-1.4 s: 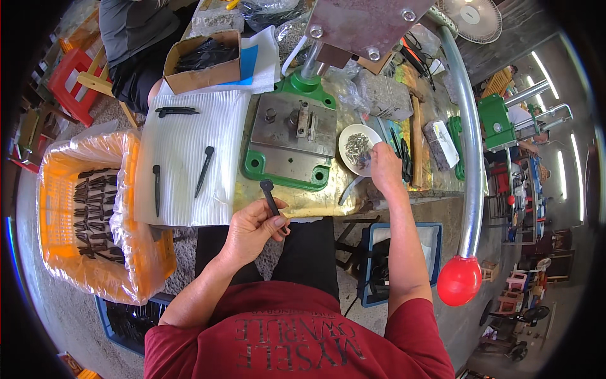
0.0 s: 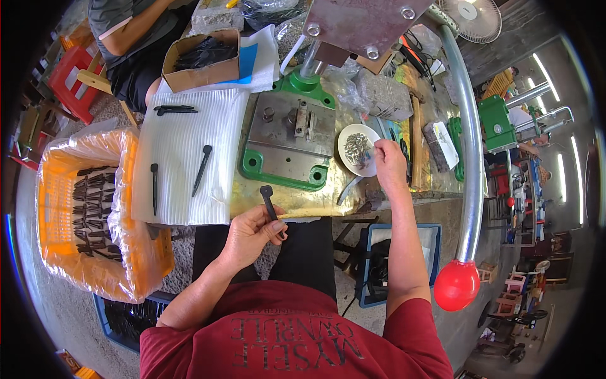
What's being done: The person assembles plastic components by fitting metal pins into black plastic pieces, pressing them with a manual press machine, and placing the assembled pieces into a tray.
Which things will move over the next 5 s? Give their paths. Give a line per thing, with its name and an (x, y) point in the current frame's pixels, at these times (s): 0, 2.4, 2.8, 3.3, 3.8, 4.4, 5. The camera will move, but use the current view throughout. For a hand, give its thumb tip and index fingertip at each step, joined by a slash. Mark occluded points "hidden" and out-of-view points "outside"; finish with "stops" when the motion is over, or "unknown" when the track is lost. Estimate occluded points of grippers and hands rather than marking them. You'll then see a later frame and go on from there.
black plastic piece with rounded head: (271, 206) hidden (271, 209) (282, 191) (276, 181) (277, 186) (268, 162)
small metal pin: hidden hidden hidden (360, 165) (309, 207) (305, 214) hidden
right hand: (378, 149)/(379, 144) (375, 155)/(374, 149) (378, 149)/(378, 146) (362, 163)/(363, 160) (317, 206)/(325, 197) (311, 209)/(322, 203) (320, 192)/(325, 190)

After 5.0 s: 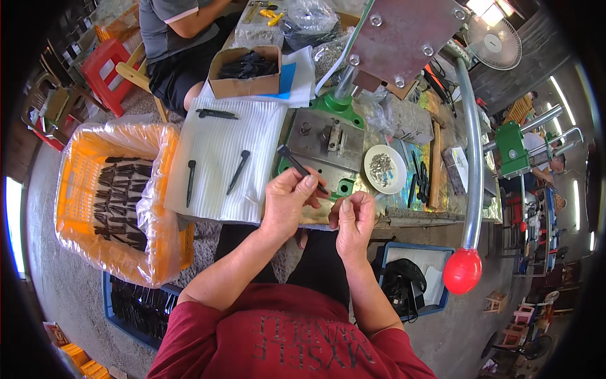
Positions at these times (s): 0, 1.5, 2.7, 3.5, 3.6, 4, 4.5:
black plastic piece with rounded head: (302, 170) (333, 117) (340, 116) stops
steel press lever with red ball knob: (474, 163) (474, 163) (480, 151) (480, 151) (480, 150) (434, 146) (445, 146)
left hand: (314, 176)/(318, 174) (335, 125)/(332, 119) stops
right hand: (346, 201)/(350, 200) (402, 219)/(401, 214) (498, 254)/(472, 257) (501, 253)/(474, 256) (502, 252)/(474, 256) (382, 211)/(387, 217) (397, 227)/(406, 231)

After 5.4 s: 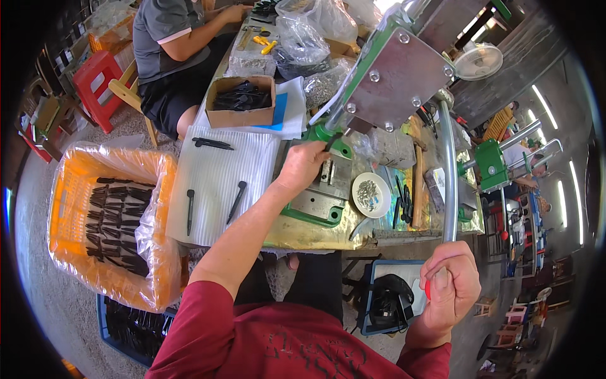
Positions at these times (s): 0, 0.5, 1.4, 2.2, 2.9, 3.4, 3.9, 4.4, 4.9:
black plastic piece with rounded head: (329, 144) (292, 142) (265, 160) (271, 165) (278, 171) (278, 172) (269, 180) (252, 227) (219, 261)
steel press lever with red ball knob: (451, 182) (452, 185) (456, 186) (457, 186) (458, 189) (458, 190) (452, 196) (456, 180) (456, 180)
left hand: (328, 154)/(324, 151) (301, 145)/(305, 148) (274, 162)/(280, 159) (282, 168)/(288, 161) (286, 175)/(293, 165) (287, 177)/(295, 167) (277, 185)/(286, 177) (258, 236)/(262, 229) (227, 273)/(231, 267)
right hand: (437, 269)/(433, 272) (443, 280)/(434, 272) (441, 283)/(434, 270) (439, 281)/(433, 270) (438, 280)/(432, 272) (438, 281)/(433, 270) (465, 303)/(448, 259) (346, 214)/(341, 212) (204, 200)/(209, 196)

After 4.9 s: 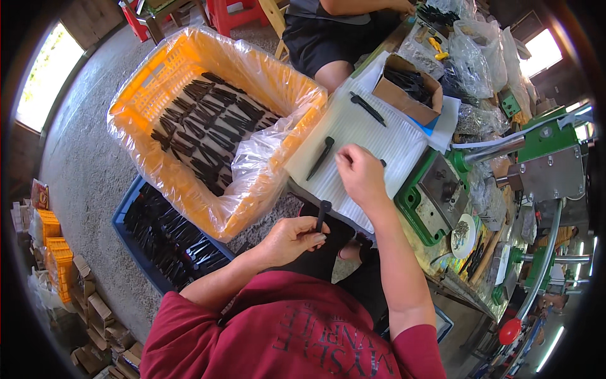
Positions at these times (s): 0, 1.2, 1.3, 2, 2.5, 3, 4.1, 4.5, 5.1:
black plastic piece with rounded head: (320, 221) (320, 178) (329, 182) (351, 192) (354, 194) (353, 190) (356, 182) (366, 177) (373, 175)
black plastic piece with rounded head: (320, 158) (356, 173) (360, 176) (372, 192) (373, 192) (373, 190) (376, 190) (383, 185) (385, 181)
left hand: (323, 237)/(328, 232) (326, 192)/(331, 191) (334, 193)/(340, 192) (356, 201)/(359, 203) (359, 205)/(361, 207) (358, 205)/(359, 203) (362, 197)/(364, 187) (370, 192)/(374, 182) (377, 191)/(379, 180)
right hand: (342, 155)/(346, 154) (363, 163)/(362, 170) (367, 166)/(367, 173) (381, 179)/(373, 185) (381, 181)/(372, 186) (374, 182)/(372, 193) (379, 180)/(376, 189) (385, 175)/(380, 185) (387, 173)/(383, 182)

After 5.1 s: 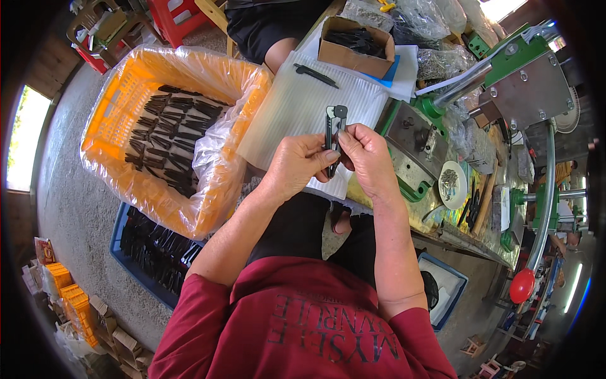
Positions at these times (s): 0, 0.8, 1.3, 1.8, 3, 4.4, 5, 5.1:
black plastic piece with rounded head: (329, 139) (339, 126) (344, 124) (345, 123) (365, 96) (284, 118) (278, 123) (281, 115)
black plastic piece with rounded head: (336, 140) (346, 127) (351, 125) (352, 124) (371, 98) (346, 140) stops
left hand: (337, 154)/(338, 143) (349, 139)/(345, 141) (351, 142)/(352, 129) (351, 141)/(353, 129) (368, 116)/(369, 105) (287, 133)/(277, 126) (279, 140)/(270, 133) (287, 129)/(279, 120)
right hand: (341, 133)/(340, 143) (351, 120)/(348, 129) (356, 119)/(353, 127) (358, 117)/(353, 126) (376, 92)/(374, 102) (349, 135)/(353, 139) stops

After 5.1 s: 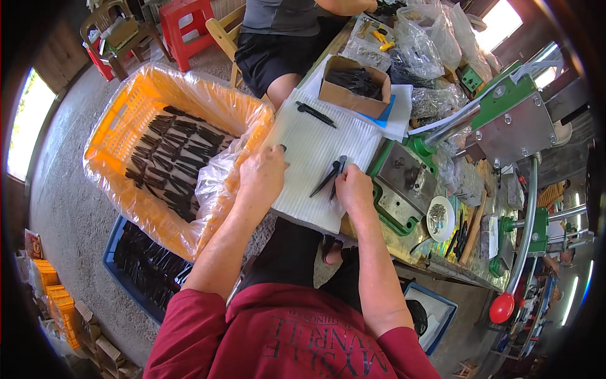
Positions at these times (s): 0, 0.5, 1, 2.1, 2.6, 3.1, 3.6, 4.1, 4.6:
black plastic piece with rounded head: (281, 151) hidden hidden (271, 163) stops
black plastic piece with rounded head: (316, 113) (323, 117) (322, 116) (361, 225) (363, 219) (367, 226) stops
left hand: (286, 164)/(278, 155) (310, 116)/(317, 111) (308, 115)/(313, 111) (345, 236)/(351, 211) (352, 223)/(354, 217) (355, 230)/(353, 228) (356, 234)/(357, 232) unknown
right hand: (343, 173)/(349, 176) (340, 174)/(346, 177) (338, 173)/(343, 179) (370, 223)/(365, 224) (412, 235)/(410, 233) (439, 226)/(440, 225) (439, 225)/(440, 222) stops

